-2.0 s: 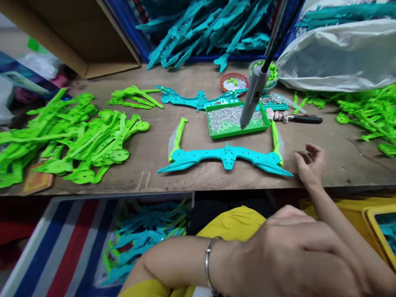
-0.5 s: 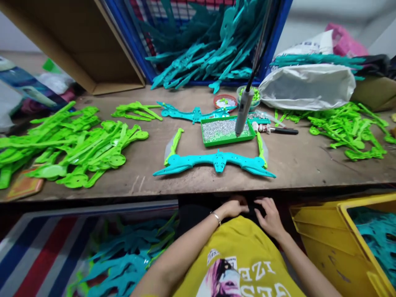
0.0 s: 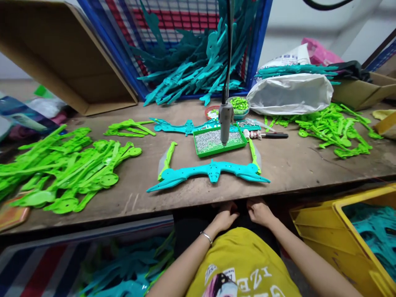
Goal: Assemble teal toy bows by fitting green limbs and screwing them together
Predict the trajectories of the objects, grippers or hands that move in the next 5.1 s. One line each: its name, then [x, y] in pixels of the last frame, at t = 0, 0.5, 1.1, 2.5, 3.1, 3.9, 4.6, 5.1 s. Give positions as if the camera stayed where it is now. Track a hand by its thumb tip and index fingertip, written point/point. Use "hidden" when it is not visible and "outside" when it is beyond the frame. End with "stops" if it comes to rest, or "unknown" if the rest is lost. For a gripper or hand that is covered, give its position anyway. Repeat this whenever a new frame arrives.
gray electric screwdriver: [225, 123] [225, 123] [225, 123] [225, 123] [225, 123] [225, 123] [240, 107] [247, 112]
right hand: [251, 210]/[246, 211] [251, 213]/[247, 214] [240, 224]/[232, 222] [210, 218]/[209, 216] [219, 231]/[215, 230] [256, 150]/[255, 143] [230, 123]/[234, 111] [235, 119]/[238, 118]

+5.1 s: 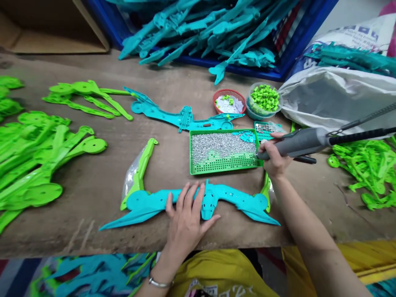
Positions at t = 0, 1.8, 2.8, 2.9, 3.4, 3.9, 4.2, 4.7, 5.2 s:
gray electric screwdriver: [297, 144] [305, 186] [284, 143] [286, 143] [350, 207] [333, 188] [324, 178] [296, 143] [297, 142]
left hand: [217, 211]/[205, 184] [246, 212]/[237, 193] [250, 215]/[236, 191] [250, 217]/[236, 191] [261, 222]/[251, 195] [258, 217]/[251, 196] [248, 226]/[243, 198] [217, 218]/[205, 189] [220, 217]/[208, 189]
right hand: [266, 141]/[270, 137] [257, 194]/[259, 181] [255, 147]/[260, 144] [258, 147]/[263, 142] [294, 200]/[301, 191] unknown

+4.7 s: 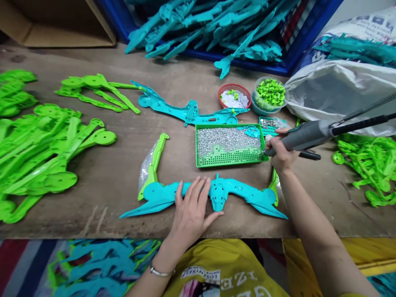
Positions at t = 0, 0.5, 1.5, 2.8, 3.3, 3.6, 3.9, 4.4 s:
teal toy bow with green limbs: [218, 192] [220, 192] [227, 193] [228, 192] [227, 194] [227, 196] [228, 193] [226, 192]
gray electric screwdriver: [301, 138] [302, 137] [292, 186] [292, 154] [268, 171] [253, 174] [286, 148] [277, 137]
left hand: [221, 208]/[210, 180] [224, 207]/[213, 181] [233, 210]/[220, 182] stops
right hand: [272, 138]/[278, 134] [271, 139]/[277, 136] [246, 187]/[252, 180] [245, 159]/[250, 148] [228, 180]/[231, 168] [213, 187]/[220, 177] [240, 159]/[243, 148] [246, 144]/[252, 138]

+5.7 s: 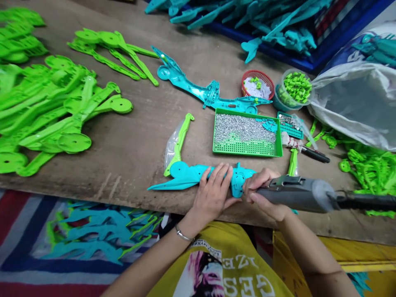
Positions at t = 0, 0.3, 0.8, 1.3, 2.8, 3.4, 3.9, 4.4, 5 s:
teal toy bow with green limbs: [239, 181] [241, 181] [241, 177] [251, 178] [249, 178] [248, 176] [240, 179] [244, 181] [248, 176]
gray electric screwdriver: [298, 194] [340, 142] [311, 138] [312, 140] [292, 151] [271, 127] [278, 162] [248, 169] [277, 126]
left hand: [241, 197]/[233, 170] [242, 199]/[235, 169] [236, 200]/[246, 189] [246, 202]/[257, 192] [248, 203]/[256, 192] [248, 203]/[256, 191] [249, 205]/[255, 194] [246, 204]/[249, 203] [246, 204]/[255, 191]
right hand: [250, 199]/[253, 189] [292, 142]/[299, 137] [276, 139]/[280, 135] [279, 139]/[285, 134] [243, 159]/[247, 148] [236, 130]/[242, 125] [228, 167]/[233, 153] [203, 182]/[213, 172] [241, 125]/[246, 125]

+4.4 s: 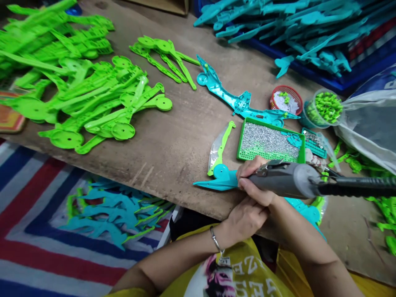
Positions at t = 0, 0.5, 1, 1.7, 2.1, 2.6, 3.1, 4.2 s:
teal toy bow with green limbs: [263, 190] [269, 186] [269, 186] [259, 184] [264, 187] [273, 191] [271, 192] [250, 197]
gray electric screwdriver: [286, 180] [315, 143] [307, 136] [282, 161] [261, 160] [362, 167] [344, 164] [344, 164]
left hand: [263, 213]/[266, 213] [265, 213]/[275, 202] [265, 213]/[275, 202] [265, 215]/[272, 208] unknown
right hand: [237, 185]/[246, 177] [277, 136]/[280, 137] [271, 136]/[277, 133] [234, 164]/[240, 154] [213, 170]/[221, 166] [310, 160]/[314, 153] [313, 190]/[350, 174] [307, 220]/[304, 203]

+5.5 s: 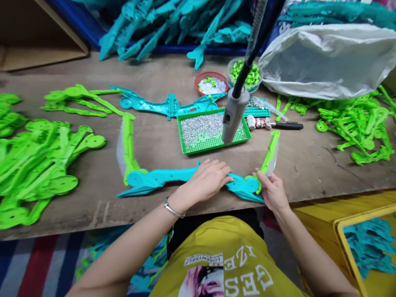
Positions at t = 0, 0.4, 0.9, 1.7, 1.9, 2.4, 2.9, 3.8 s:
teal toy bow with green limbs: [199, 177] [202, 180] [202, 194] [214, 228] [215, 228] [216, 230] [233, 230] [236, 238]
cloth-wrapped hammer with black handle: [274, 125] [274, 125] [278, 122] [330, 230] [309, 231] [305, 208] [229, 209] [204, 195]
left hand: [232, 178]/[227, 175] [211, 191]/[210, 163] [190, 194]/[200, 171] [199, 232]/[215, 213] [198, 233]/[214, 214] [199, 231]/[219, 213] [223, 225]/[240, 215] [230, 231]/[244, 221]
right hand: [257, 171]/[255, 169] [277, 158]/[281, 152] [277, 124]/[276, 121] [324, 224]/[317, 204] [314, 228]/[303, 209] [303, 202]/[299, 183] [239, 198]/[226, 180] [212, 185]/[199, 176]

